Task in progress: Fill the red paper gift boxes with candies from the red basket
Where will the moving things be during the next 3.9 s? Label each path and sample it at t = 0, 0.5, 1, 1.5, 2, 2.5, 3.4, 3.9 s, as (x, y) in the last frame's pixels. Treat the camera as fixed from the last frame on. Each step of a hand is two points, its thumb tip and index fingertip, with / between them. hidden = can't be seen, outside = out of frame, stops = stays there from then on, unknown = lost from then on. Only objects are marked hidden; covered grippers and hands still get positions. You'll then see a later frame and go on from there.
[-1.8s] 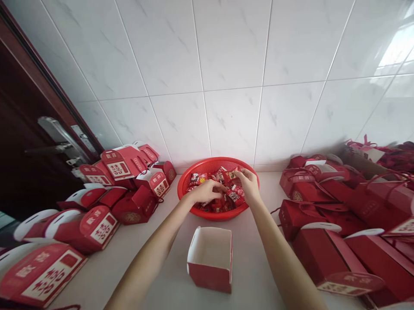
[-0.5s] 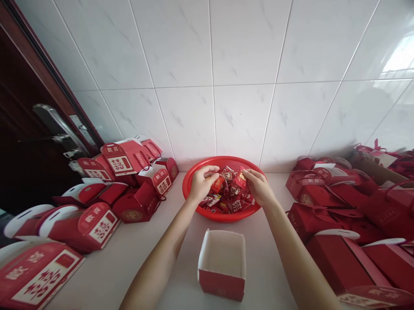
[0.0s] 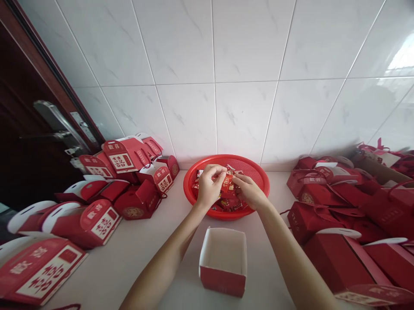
small orange-red candy: (227, 181) (233, 176) (243, 171) (242, 171) (242, 171) (242, 172) (239, 174) (239, 173)
red candy with white label: hidden hidden hidden (215, 184) (215, 183) (213, 176) (212, 179) (213, 181)
left hand: (225, 170)/(225, 172) (223, 172)/(226, 170) (212, 198)/(220, 192) (214, 181)/(217, 175) (213, 183)/(213, 179) (214, 177)/(208, 177) (213, 179)/(212, 179) (211, 182)/(215, 177)
right hand: (226, 175)/(230, 181) (230, 174)/(232, 175) (239, 169)/(242, 171) (239, 169)/(242, 171) (237, 170)/(240, 171) (238, 170)/(240, 171) stops

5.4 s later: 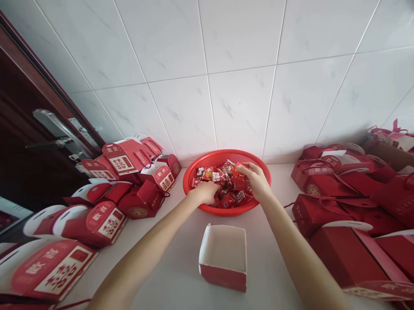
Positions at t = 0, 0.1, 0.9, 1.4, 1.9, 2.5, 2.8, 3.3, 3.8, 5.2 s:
small orange-red candy: (240, 167) (239, 167) (239, 169) (239, 167) (239, 167) (237, 169) (238, 168) (237, 168) (236, 169) (219, 177)
long shiny red and gold candy packet: (240, 182) (239, 181) (239, 184) (240, 181) (239, 181) (238, 182) (238, 183) (238, 183) (237, 184) (243, 198)
small red and gold foil candy: hidden hidden hidden (217, 182) (210, 175) (208, 171) hidden hidden hidden hidden
left hand: (214, 205)/(218, 197) (213, 207)/(218, 197) (213, 205)/(219, 201) (214, 188)/(218, 182) (216, 181)/(216, 172) (215, 173)/(215, 167) (215, 170)/(216, 168) (216, 179)/(217, 164) (215, 176)/(217, 166) (222, 185)/(222, 181)
right hand: (234, 166)/(238, 167) (234, 166)/(238, 167) (234, 167)/(238, 168) (235, 165)/(238, 167) (234, 165)/(238, 166) (235, 164)/(237, 166) (235, 164)/(237, 166) (233, 167)/(236, 166) (231, 167)/(232, 168) (225, 177)/(232, 181)

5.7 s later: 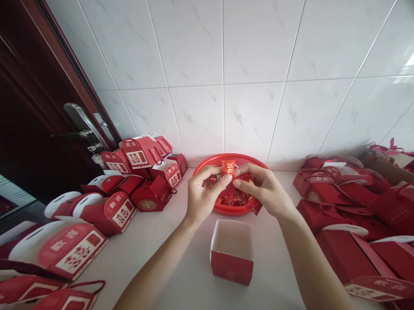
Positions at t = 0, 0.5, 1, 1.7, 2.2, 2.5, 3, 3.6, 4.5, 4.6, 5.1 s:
small orange-red candy: (228, 168) (233, 183) (234, 174) (233, 176) (233, 176) (231, 175) (228, 173) (226, 171) (227, 177) stops
long shiny red and gold candy packet: (254, 203) (260, 204) (259, 201) (259, 207) (257, 204) (255, 204) (249, 202) (244, 199) (248, 201) stops
left hand: (232, 176)/(232, 172) (230, 180)/(230, 188) (231, 179)/(230, 178) (231, 180)/(231, 171) (229, 180)/(230, 172) (228, 179)/(228, 171) (224, 178)/(227, 172) (222, 177)/(225, 170) (218, 177)/(228, 172) stops
right hand: (233, 180)/(234, 179) (235, 185)/(242, 192) (238, 176)/(246, 187) (235, 182)/(246, 195) (235, 179)/(244, 189) (232, 182)/(242, 186) (230, 175)/(237, 181) (232, 172)/(235, 180) (232, 176)/(238, 186) stops

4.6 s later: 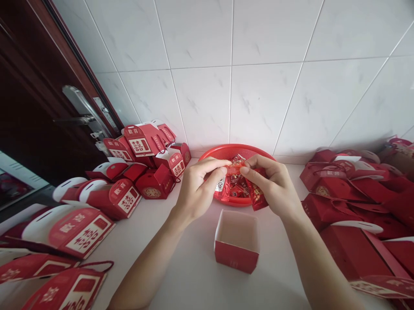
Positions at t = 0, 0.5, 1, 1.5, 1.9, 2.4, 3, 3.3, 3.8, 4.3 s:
small orange-red candy: (235, 168) (236, 168) (236, 169) (240, 165) (248, 159) (244, 172) (243, 173) (247, 228) (243, 244) (243, 244)
red candy with white label: (221, 184) (222, 189) (222, 189) (223, 182) (223, 177) (222, 190) (220, 188) (199, 173) (226, 169) (235, 165)
long shiny red and gold candy packet: (257, 195) (258, 196) (259, 196) (267, 196) (273, 191) (277, 198) (275, 198) (288, 229) (272, 205) (266, 200)
left hand: (225, 167)/(235, 163) (226, 168)/(234, 165) (226, 169)/(235, 165) (230, 170)/(238, 163) (236, 168)/(232, 156) (237, 172)/(234, 184) (238, 172)/(234, 184) (213, 157)/(213, 156) (225, 165)/(226, 150) (242, 174)/(241, 167)
right hand: (240, 166)/(246, 177) (241, 167)/(248, 177) (241, 166)/(247, 176) (244, 170)/(251, 176) (254, 163)/(259, 170) (253, 172)/(260, 181) (251, 175)/(255, 177) (253, 213)/(256, 221) (242, 184)/(243, 187) (243, 174)/(248, 185)

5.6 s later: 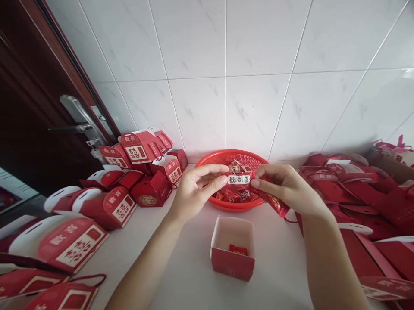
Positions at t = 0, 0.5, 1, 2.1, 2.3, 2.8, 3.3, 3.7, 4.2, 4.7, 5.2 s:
red candy with white label: (239, 179) (238, 179) (238, 178) (238, 172) (239, 169) (241, 169) (240, 170) (240, 171) (240, 173) stops
left hand: (231, 178)/(230, 171) (230, 179)/(230, 172) (228, 181)/(229, 171) (225, 179)/(228, 177) (223, 179)/(228, 179) (221, 179)/(228, 179) (227, 177)/(224, 162) stops
right hand: (249, 182)/(254, 189) (249, 181)/(255, 190) (250, 179)/(255, 187) (249, 184)/(243, 172) (250, 189)/(242, 175) (253, 175)/(258, 183) (252, 176)/(256, 183) (251, 177)/(257, 184) (250, 179)/(258, 185) stops

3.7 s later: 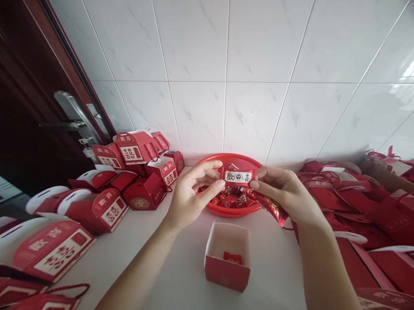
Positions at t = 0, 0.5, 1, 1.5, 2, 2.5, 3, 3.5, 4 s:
red candy with white label: (238, 177) (238, 178) (238, 179) (238, 181) (238, 182) (237, 184) (235, 187) (230, 244) (223, 249)
long shiny red and gold candy packet: (274, 209) (274, 211) (275, 212) (276, 211) (274, 212) (275, 212) (273, 213) (271, 249) (252, 212)
small red and gold foil candy: hidden hidden hidden hidden hidden hidden hidden (203, 196) (214, 203)
left hand: (225, 181)/(223, 166) (226, 182)/(225, 168) (225, 183)/(225, 169) (224, 183)/(225, 168) (225, 183)/(226, 168) (226, 180)/(229, 175) (224, 182)/(228, 182) (224, 197)/(228, 192) (238, 208)/(240, 209)
right hand: (249, 183)/(254, 190) (248, 184)/(255, 191) (248, 187)/(255, 192) (251, 183)/(257, 192) (248, 183)/(255, 193) (248, 185)/(255, 195) (247, 186)/(252, 196) (242, 232)/(246, 243) (236, 183)/(237, 191)

